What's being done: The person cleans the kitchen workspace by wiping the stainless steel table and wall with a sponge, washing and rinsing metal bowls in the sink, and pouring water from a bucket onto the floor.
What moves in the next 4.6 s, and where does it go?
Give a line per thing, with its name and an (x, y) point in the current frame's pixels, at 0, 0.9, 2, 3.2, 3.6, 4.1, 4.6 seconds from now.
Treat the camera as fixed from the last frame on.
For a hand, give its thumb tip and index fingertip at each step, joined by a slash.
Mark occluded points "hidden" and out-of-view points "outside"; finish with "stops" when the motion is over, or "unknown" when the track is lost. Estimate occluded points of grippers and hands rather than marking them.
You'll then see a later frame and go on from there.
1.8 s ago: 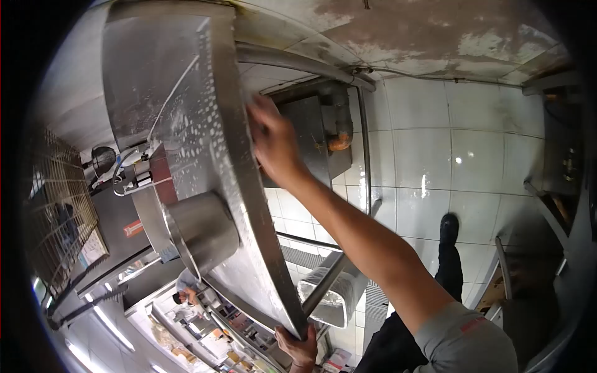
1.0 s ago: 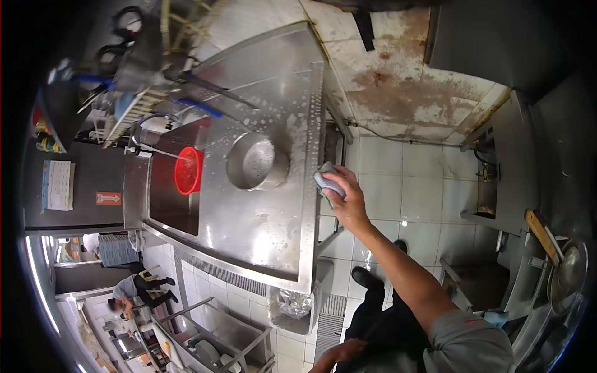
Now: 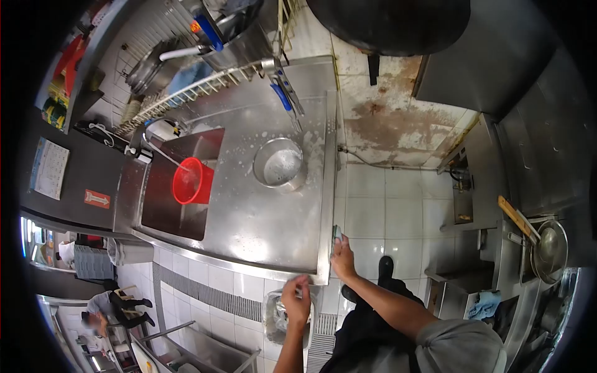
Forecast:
blue-green sponge: (337, 236) (284, 135) (412, 110) (356, 134) (371, 138) (396, 142) (418, 146)
left hand: (309, 284)/(308, 280) (326, 248)/(317, 257) (328, 240)/(310, 236) (335, 193)/(317, 179) (333, 195)/(317, 179) unknown
right hand: (336, 239)/(340, 233) (301, 139)/(294, 127) (406, 110)/(414, 105) (365, 138)/(366, 131) (372, 137)/(374, 136) unknown

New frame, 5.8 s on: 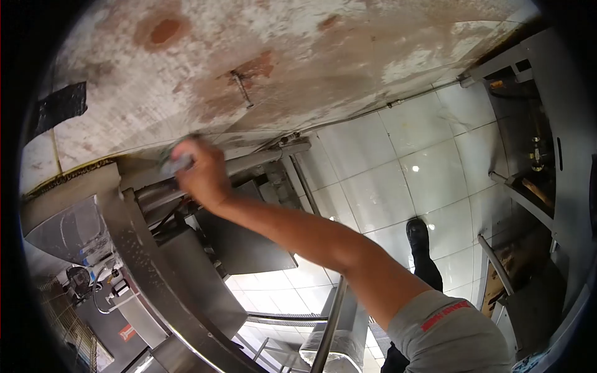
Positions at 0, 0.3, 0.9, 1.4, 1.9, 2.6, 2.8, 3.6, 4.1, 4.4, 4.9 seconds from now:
blue-green sponge: hidden hidden hidden (361, 226) outside outside outside outside outside outside (176, 353)
small steel pot: (186, 359) (186, 359) (186, 359) (186, 359) (186, 359) (186, 359) (186, 359) (186, 359) (186, 359) (186, 359) (172, 348)
gray lined trash bin with foil waste: (338, 336) (338, 336) (338, 336) (338, 336) (338, 336) (331, 354) (339, 364) (373, 371) outside outside hidden

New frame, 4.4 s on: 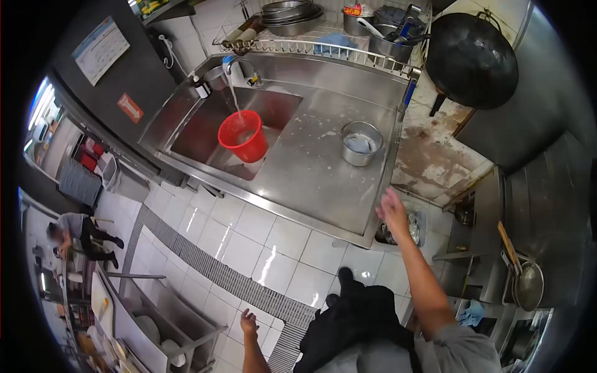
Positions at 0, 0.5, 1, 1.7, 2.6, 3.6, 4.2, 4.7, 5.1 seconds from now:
blue-green sponge: (359, 145) (344, 137) (247, 135) (183, 134) (186, 130) (187, 126) (183, 131) (187, 133) (197, 134)
small steel pot: (361, 144) (345, 135) (250, 131) (183, 132) (186, 129) (187, 125) (183, 130) (187, 131) (198, 132)
white bottle with blue cap: (233, 72) (233, 72) (233, 72) (233, 72) (238, 71) (227, 74) (235, 71) (237, 72) (207, 105)
left hand: (255, 319)/(248, 310) (263, 339)/(258, 335) (177, 199)/(177, 197) (177, 142)/(184, 141) (179, 136)/(186, 137) (181, 131)/(183, 134) (176, 138)/(181, 137) (180, 139)/(185, 139) (192, 140)/(192, 142)
right hand: (383, 201)/(386, 193) (355, 145)/(352, 143) (264, 135)/(268, 127) (195, 111)/(205, 108) (230, 78)/(245, 69) (221, 79)/(233, 71) (228, 74)/(242, 69) (227, 78)/(242, 69) (199, 106)/(209, 103)

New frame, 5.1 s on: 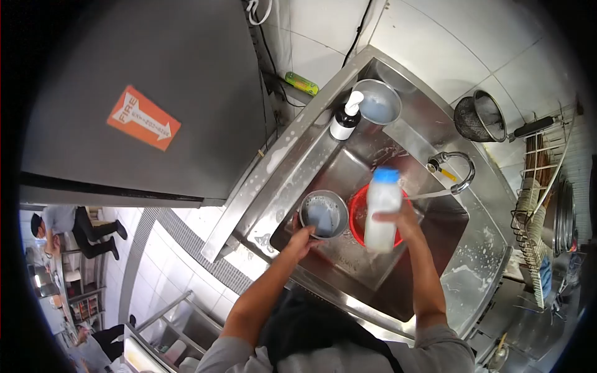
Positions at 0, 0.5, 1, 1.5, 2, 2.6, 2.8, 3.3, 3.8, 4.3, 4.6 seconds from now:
blue-green sponge: (322, 218) (317, 221) (319, 221) (319, 215) (316, 218) (315, 223) (314, 222) (320, 225) (325, 229) (332, 239) (342, 258)
small steel pot: (324, 214) (315, 220) (317, 220) (319, 212) (317, 215) (314, 219) (315, 219) (320, 224) (324, 228) (332, 238) (345, 258)
white bottle with blue cap: (382, 209) (343, 257) (345, 250) (404, 157) (423, 132) stops
shallow steel bowl: (373, 218) (373, 218) (373, 218) (373, 218) (373, 218) (373, 218) (372, 207) (375, 213) (363, 207) (359, 234) (400, 295)
left hand: (313, 229)/(301, 215) (311, 232)/(292, 218) (313, 231)/(301, 222) (312, 225)/(307, 215) (308, 229)/(300, 218) (306, 234)/(305, 226) (307, 237)/(298, 223) (311, 238)/(296, 221) (316, 237)/(302, 220) (319, 240)/(318, 223) (329, 255)/(334, 249)
right hand: (375, 217)/(381, 196) (332, 260)/(341, 251) (339, 262)/(348, 237) (389, 161)/(417, 148) (397, 181)/(405, 179) (374, 215)/(371, 214) (375, 212)/(372, 210) (374, 226)/(374, 223) (363, 221)/(362, 218) (365, 239)/(370, 232) (396, 302)/(410, 292)

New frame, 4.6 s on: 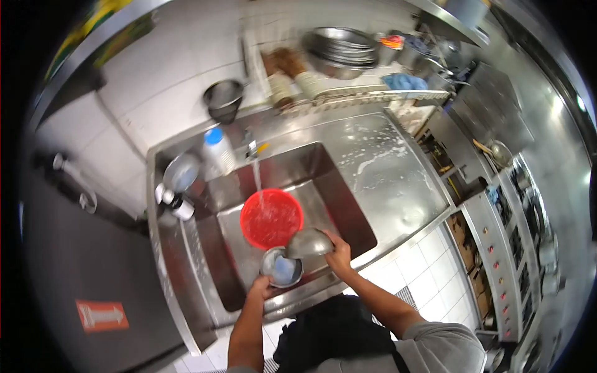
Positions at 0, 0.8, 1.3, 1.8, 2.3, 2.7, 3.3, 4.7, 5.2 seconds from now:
blue-green sponge: (283, 269) (329, 246) (328, 242) stops
small steel pot: (282, 268) (329, 243) stops
shallow steel bowl: (310, 244) (341, 214) (278, 227) (278, 230) (256, 310) (220, 341) (171, 264) (141, 119) (261, 206)
left hand: (274, 278)/(275, 271) (322, 252)/(318, 248) (270, 274)/(258, 263) (193, 327)/(179, 337) (197, 354)/(195, 345) (196, 346)/(189, 344) (182, 301)/(167, 304) (162, 203)/(149, 186) (159, 209)/(148, 190)
right hand: (328, 248)/(324, 232) (356, 220)/(355, 199) (285, 223)/(278, 216) (294, 227)/(286, 224) (277, 303)/(264, 294) (237, 335)/(230, 326) (184, 258)/(178, 251) (163, 134)/(143, 118) (279, 216)/(262, 207)

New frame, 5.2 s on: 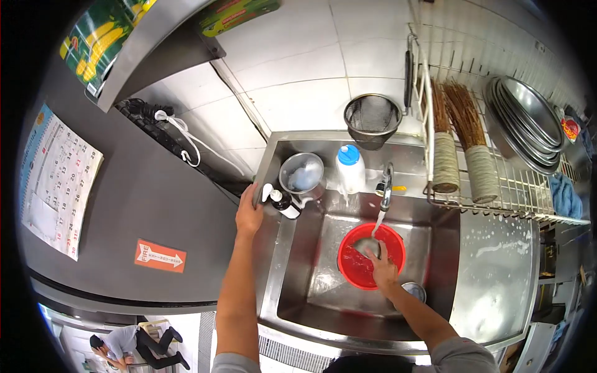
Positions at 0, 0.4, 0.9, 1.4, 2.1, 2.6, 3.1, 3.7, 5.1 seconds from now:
shallow steel bowl: (367, 248) (374, 266) (431, 277) (465, 274) (445, 200) (486, 224) (406, 241) (370, 263) (262, 358)
left hand: (260, 206)/(254, 184) (253, 263)/(234, 246) (366, 227)/(368, 211) (347, 180)/(340, 181) (382, 178)/(385, 173) (361, 186)/(349, 170) (293, 314)/(293, 306) (240, 315)/(221, 311) (233, 316)/(249, 312)
right hand: (378, 266)/(367, 249) (388, 270)/(388, 257) (445, 288)/(445, 268) (480, 291)/(481, 266) (461, 212)/(462, 201) (496, 224)/(497, 209) (421, 253)/(419, 231) (382, 269)/(383, 257) (277, 372)/(280, 358)

